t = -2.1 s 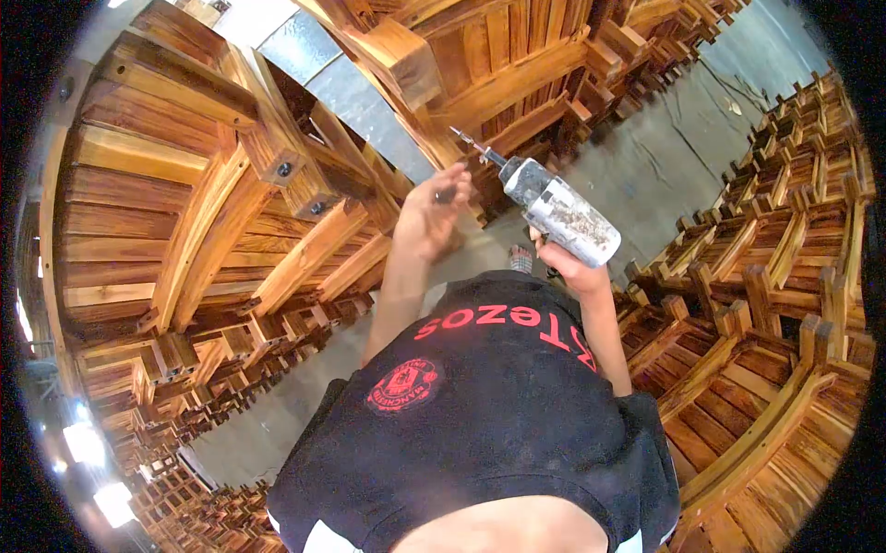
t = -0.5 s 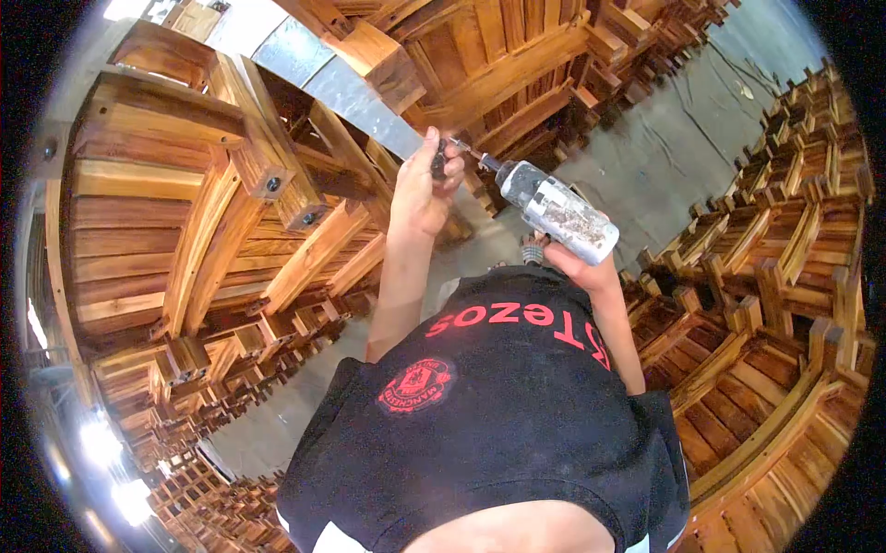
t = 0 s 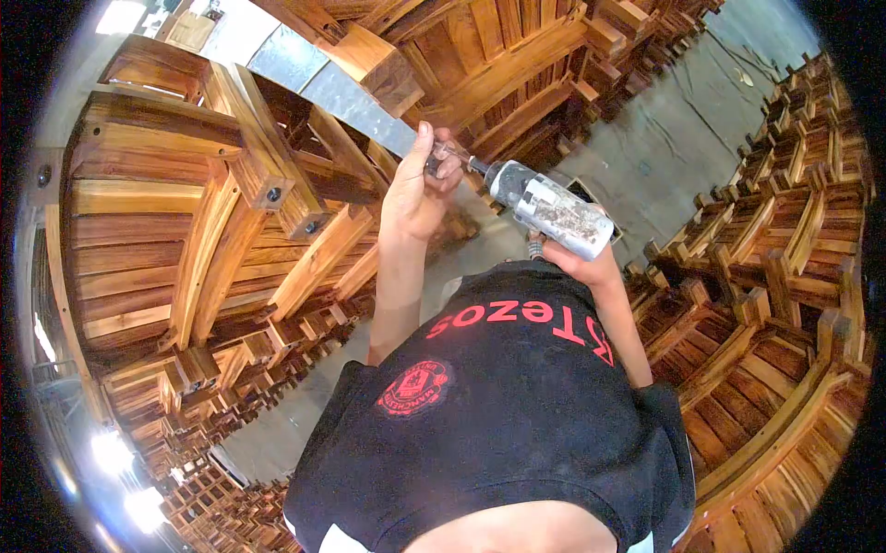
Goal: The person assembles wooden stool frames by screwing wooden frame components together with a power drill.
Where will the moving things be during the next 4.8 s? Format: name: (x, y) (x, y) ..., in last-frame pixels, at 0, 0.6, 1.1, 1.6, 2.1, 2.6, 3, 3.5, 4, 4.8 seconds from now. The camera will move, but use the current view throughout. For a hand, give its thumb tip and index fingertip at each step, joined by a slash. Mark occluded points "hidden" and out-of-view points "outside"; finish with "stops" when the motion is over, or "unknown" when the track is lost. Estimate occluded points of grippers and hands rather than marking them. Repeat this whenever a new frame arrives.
silver power drill: (550, 209) (544, 205) (506, 190) (508, 185) (514, 188) (516, 185) (518, 187) (512, 171) (509, 175) (537, 203)
black round foot pad with screw: (433, 163) (419, 124) (406, 87) (404, 83) (408, 85) (412, 81) (411, 81) (401, 76) stops
handful of black foot pads and screws: (432, 169) (432, 165) hidden hidden hidden hidden hidden hidden hidden (426, 201)
left hand: (422, 125)/(445, 135) (427, 117)/(449, 122) (404, 90)/(426, 79) (402, 94)/(424, 79) (402, 96)/(425, 80) (323, 72)/(306, 49) (312, 39)/(303, 18) (317, 46)/(302, 20) (323, 48)/(304, 23) (418, 171)/(435, 168)
right hand: (540, 254)/(533, 225) (537, 241)/(539, 206) (508, 214)/(512, 179) (510, 211)/(510, 173) (504, 211)/(511, 179) (510, 216)/(512, 175) (508, 219)/(509, 170) (502, 205)/(497, 167) (498, 205)/(496, 165) (525, 250)/(522, 218)

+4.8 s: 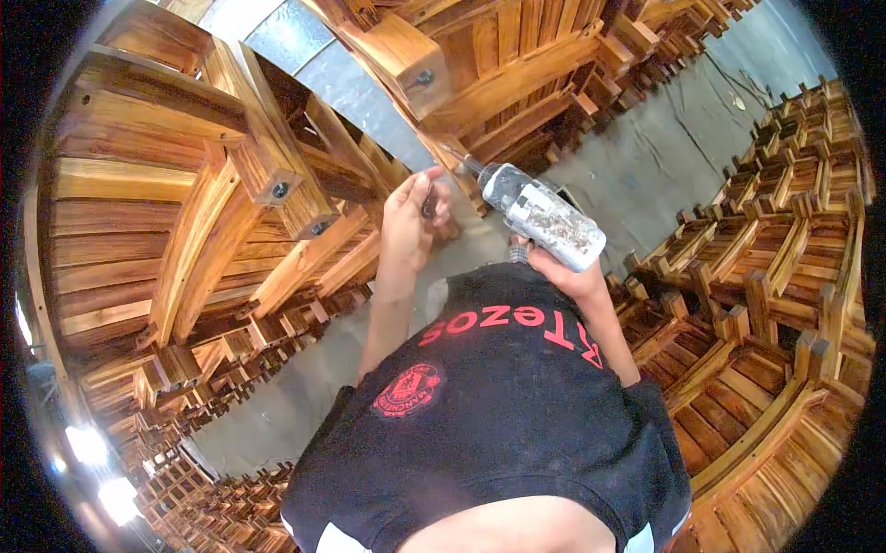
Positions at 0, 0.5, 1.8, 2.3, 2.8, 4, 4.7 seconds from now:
silver power drill: (541, 217) (537, 237) (546, 229) (542, 227) (533, 233) (511, 209) (512, 212)
black round foot pad with screw: hidden hidden (434, 184) (435, 181) (432, 154) (440, 109) (440, 107)
handful of black foot pads and screws: (429, 206) (431, 192) (430, 191) (431, 187) hidden (440, 150) (439, 149)
left hand: (425, 175)/(440, 173) (424, 161)/(440, 158) (430, 169)/(441, 159) (429, 151)/(445, 158) (418, 138)/(446, 146) (432, 113)/(460, 113) (433, 114)/(459, 110)
right hand: (527, 262)/(526, 231) (522, 269)/(523, 246) (533, 262)/(533, 244) (532, 262)/(533, 243) (524, 274)/(529, 233) (512, 229)/(520, 204) (510, 229)/(521, 208)

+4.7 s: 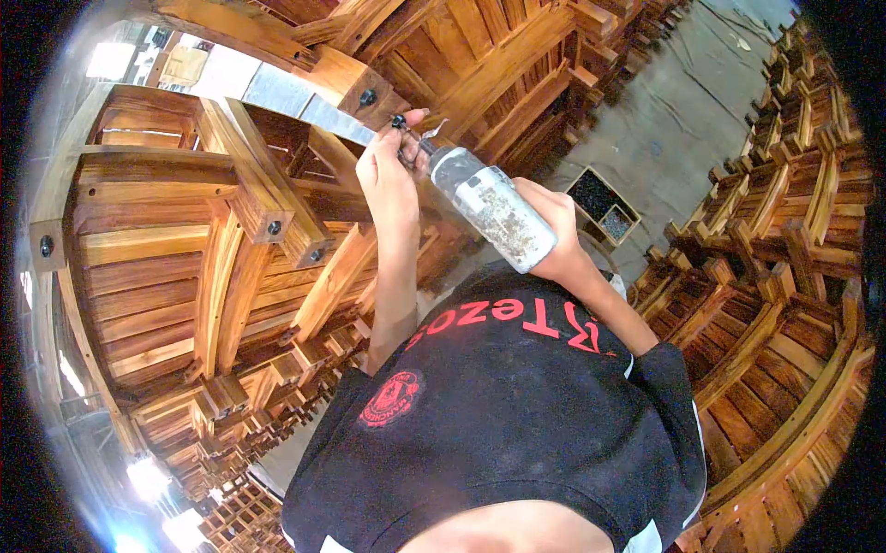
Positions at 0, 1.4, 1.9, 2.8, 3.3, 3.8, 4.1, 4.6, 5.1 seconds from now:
left hand: (392, 129)/(419, 118) (353, 118)/(363, 111) (352, 118)/(363, 112) (399, 153)/(405, 133) (387, 147)/(392, 126) (374, 139)/(358, 122) (377, 110)/(374, 101) (381, 105)/(379, 101) (417, 175)/(428, 172)
right hand: (493, 225)/(500, 201) (498, 235)/(499, 191) (498, 235)/(499, 192) (496, 232)/(496, 189) (495, 229)/(494, 190) (496, 229)/(497, 196) (494, 231)/(491, 186) (486, 227)/(479, 176) (486, 228)/(483, 175)

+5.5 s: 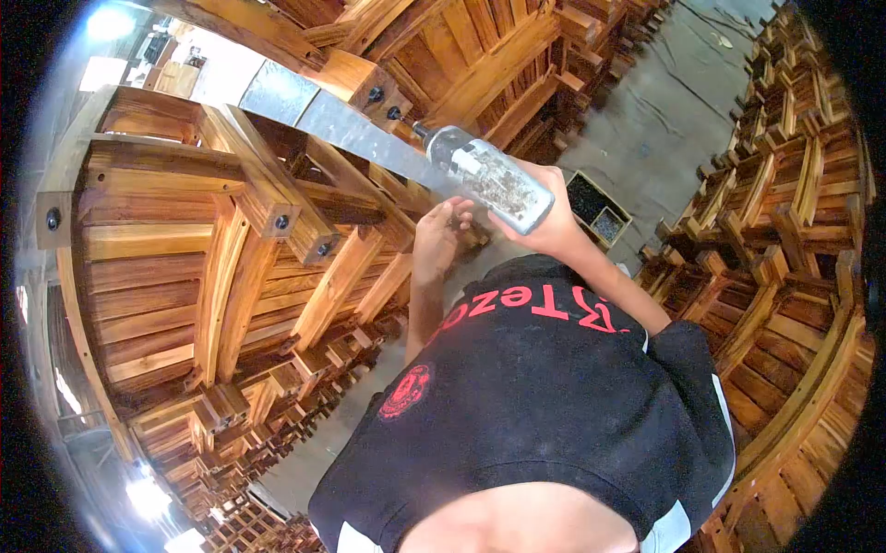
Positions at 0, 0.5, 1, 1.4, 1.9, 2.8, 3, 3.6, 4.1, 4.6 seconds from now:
silver power drill: (489, 178) (489, 178) (500, 192) (493, 271) (505, 283) (519, 291) (513, 305) (505, 313) (504, 302) (471, 291)
black round foot pad with screw: hidden (456, 223) (437, 222) (426, 238) (410, 263) (412, 268) (403, 268) (416, 268) (444, 259) (420, 249)
handful of black foot pads and screws: hidden (460, 228) (446, 239) (433, 251) (412, 269) (408, 288) (407, 291) hidden hidden hidden
left hand: (446, 203)/(459, 199) (451, 205)/(465, 205) (431, 202)/(443, 206) (392, 196)/(410, 207) (399, 233)/(421, 228) (400, 266)/(421, 259) (389, 267)/(408, 258) (404, 263)/(422, 261) (435, 254)/(448, 252) (421, 255)/(428, 248)
right hand: (486, 213)/(485, 171) (485, 217)/(485, 169) (494, 236)/(493, 189) (495, 297)/(489, 264) (501, 317)/(497, 282) (516, 327)/(509, 309) (513, 338)/(507, 315) (509, 340)/(501, 316) (509, 321)/(507, 301) (477, 309)/(479, 286)

